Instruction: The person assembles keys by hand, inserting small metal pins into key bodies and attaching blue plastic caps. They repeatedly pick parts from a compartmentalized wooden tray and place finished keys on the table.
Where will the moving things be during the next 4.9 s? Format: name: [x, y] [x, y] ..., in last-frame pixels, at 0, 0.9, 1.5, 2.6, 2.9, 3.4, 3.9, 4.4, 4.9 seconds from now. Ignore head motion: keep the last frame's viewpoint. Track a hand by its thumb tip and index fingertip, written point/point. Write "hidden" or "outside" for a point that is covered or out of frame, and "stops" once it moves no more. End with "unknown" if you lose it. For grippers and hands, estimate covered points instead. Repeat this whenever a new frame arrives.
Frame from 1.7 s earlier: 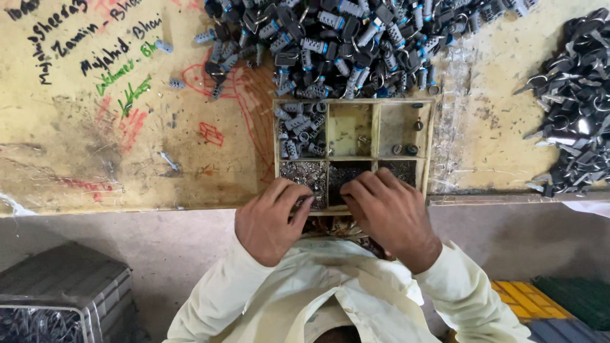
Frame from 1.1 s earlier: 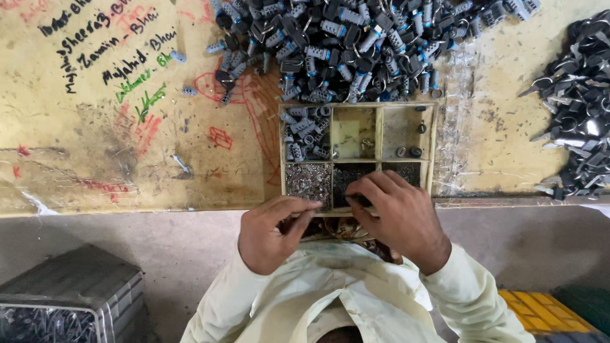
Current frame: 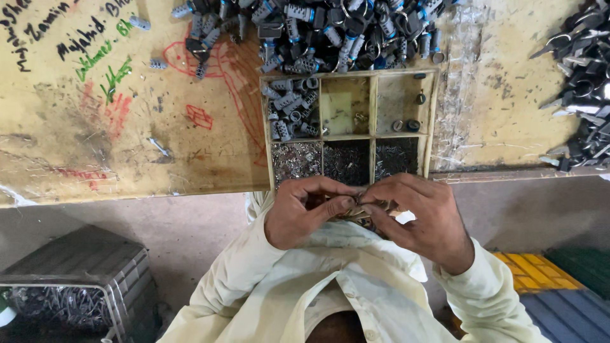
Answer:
small metal lock insert: [356, 197] [357, 195] [352, 195] [352, 198] [356, 199] [356, 196] [354, 197] [376, 184] [368, 172]
left hand: [348, 203]/[353, 192] [347, 200]/[351, 189] [346, 201]/[343, 193] [344, 209]/[341, 196] [347, 214]/[343, 198] [346, 217]/[340, 198] [350, 206]/[354, 192] [366, 189]/[375, 182] [360, 180]/[372, 174]
right hand: [367, 208]/[370, 195] [366, 198]/[370, 188] [362, 200]/[364, 190] [365, 208]/[368, 192] [367, 195]/[366, 187] [371, 196]/[378, 181] [380, 175]/[388, 164] [387, 186]/[399, 181] [378, 181]/[386, 177]

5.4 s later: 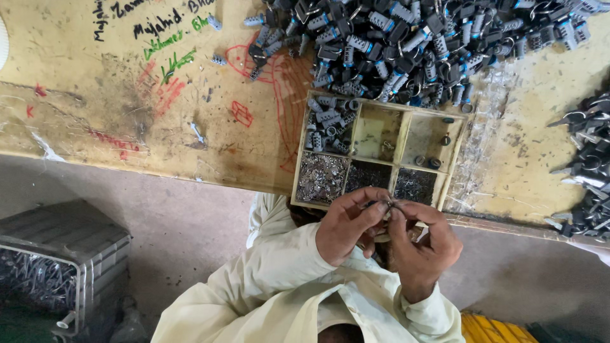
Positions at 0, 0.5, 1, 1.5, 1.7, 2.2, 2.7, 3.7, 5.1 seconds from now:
small metal lock insert: [389, 203] [372, 221] [345, 205] [319, 189] [327, 191] [377, 220] hidden hidden hidden
grey lock cylinder: hidden hidden hidden hidden [356, 165] [386, 224] [376, 222] [371, 212] hidden
blue plastic cap: [445, 140] [445, 140] [445, 140] [445, 140] [445, 140] [445, 140] [445, 140] [451, 153] hidden
left hand: [377, 207]/[389, 203] [369, 230]/[376, 223] [332, 226]/[341, 222] [316, 194]/[315, 185] [327, 197]/[324, 189] [373, 227]/[367, 216] [363, 226]/[359, 216] [363, 228]/[371, 211] [370, 231]/[381, 211]
right hand: [397, 209]/[407, 206] [381, 234]/[387, 225] [345, 232]/[342, 216] [332, 137]/[338, 131] [354, 176]/[364, 162] [388, 227]/[395, 216] [383, 221]/[389, 213] [441, 166]/[450, 166] [397, 222]/[390, 216]

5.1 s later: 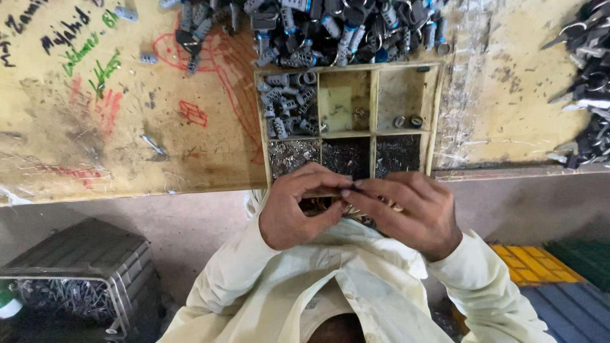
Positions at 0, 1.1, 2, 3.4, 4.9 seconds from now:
grey lock cylinder: hidden [339, 197] [351, 193] [474, 146] [474, 146]
blue plastic cap: hidden [350, 196] [359, 194] [475, 133] [475, 133]
black-headed keys on a ring: hidden hidden [387, 179] [480, 112] [480, 112]
small metal lock insert: hidden hidden hidden [315, 202] [351, 178]
left hand: [341, 207]/[349, 181] [350, 205]/[354, 183] [350, 204]/[359, 189] [311, 213]/[315, 202] [340, 183]/[345, 171]
right hand: [369, 190]/[357, 188] [545, 89]/[584, 80] [378, 204]/[393, 198] [346, 177]/[348, 167] [362, 181]/[357, 179]

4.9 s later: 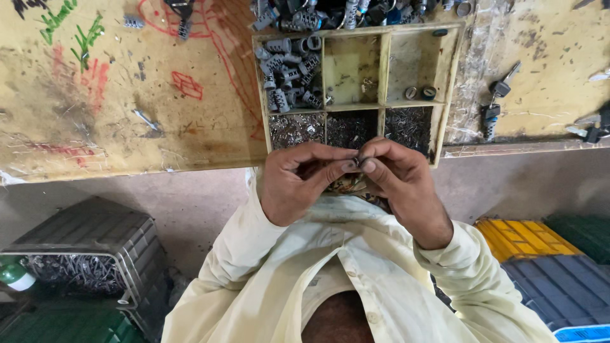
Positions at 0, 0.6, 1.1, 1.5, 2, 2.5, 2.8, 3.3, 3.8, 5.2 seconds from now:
small metal lock insert: [356, 161] [358, 189] [350, 166] [361, 166] [370, 154] [355, 161] [333, 178] [287, 154] [336, 170] hidden
blue plastic cap: [439, 32] [439, 32] [439, 32] [439, 32] [439, 32] [439, 32] [439, 32] [439, 32] [439, 32] [435, 51]
left hand: [345, 166]/[351, 154] [343, 197]/[347, 185] [351, 178]/[352, 166] [358, 176]/[359, 166] [359, 156]/[369, 157] [349, 164]/[357, 162] [327, 190]/[325, 178] [286, 157]/[285, 147] [334, 178]/[322, 169] [339, 184]/[345, 165]
right hand: [368, 164]/[363, 162] [371, 185]/[385, 171] [402, 147]/[411, 138] [406, 150]/[415, 143] [380, 159]/[391, 156] [357, 166]/[373, 162] [342, 190]/[347, 184] [303, 72]/[302, 57] [358, 171]/[359, 155] [431, 69]/[439, 66]

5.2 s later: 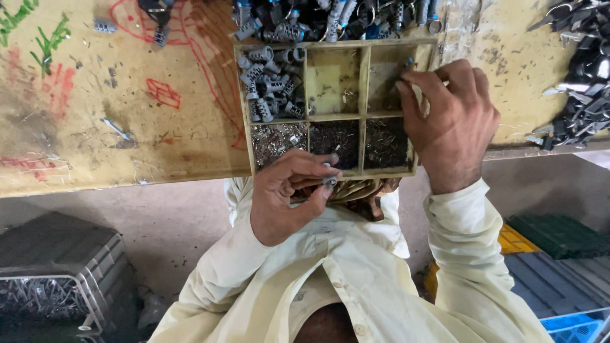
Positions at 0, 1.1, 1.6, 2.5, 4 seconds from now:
grey lock cylinder: [461, 134] [461, 134] [461, 134] [476, 126] hidden
grey lock cylinder: [329, 178] [345, 173] [343, 170] [354, 177] hidden
blue plastic cap: [409, 64] [352, 165] [354, 174] [363, 181] hidden
left hand: [323, 193]/[329, 174] [339, 183]/[346, 160] [337, 184]/[342, 156] [356, 188]/[364, 172] [294, 159]/[289, 152]
right hand: [407, 81]/[414, 78] [361, 174]/[364, 154] [363, 174]/[367, 168] [472, 103]/[486, 91] [338, 154]/[340, 142]

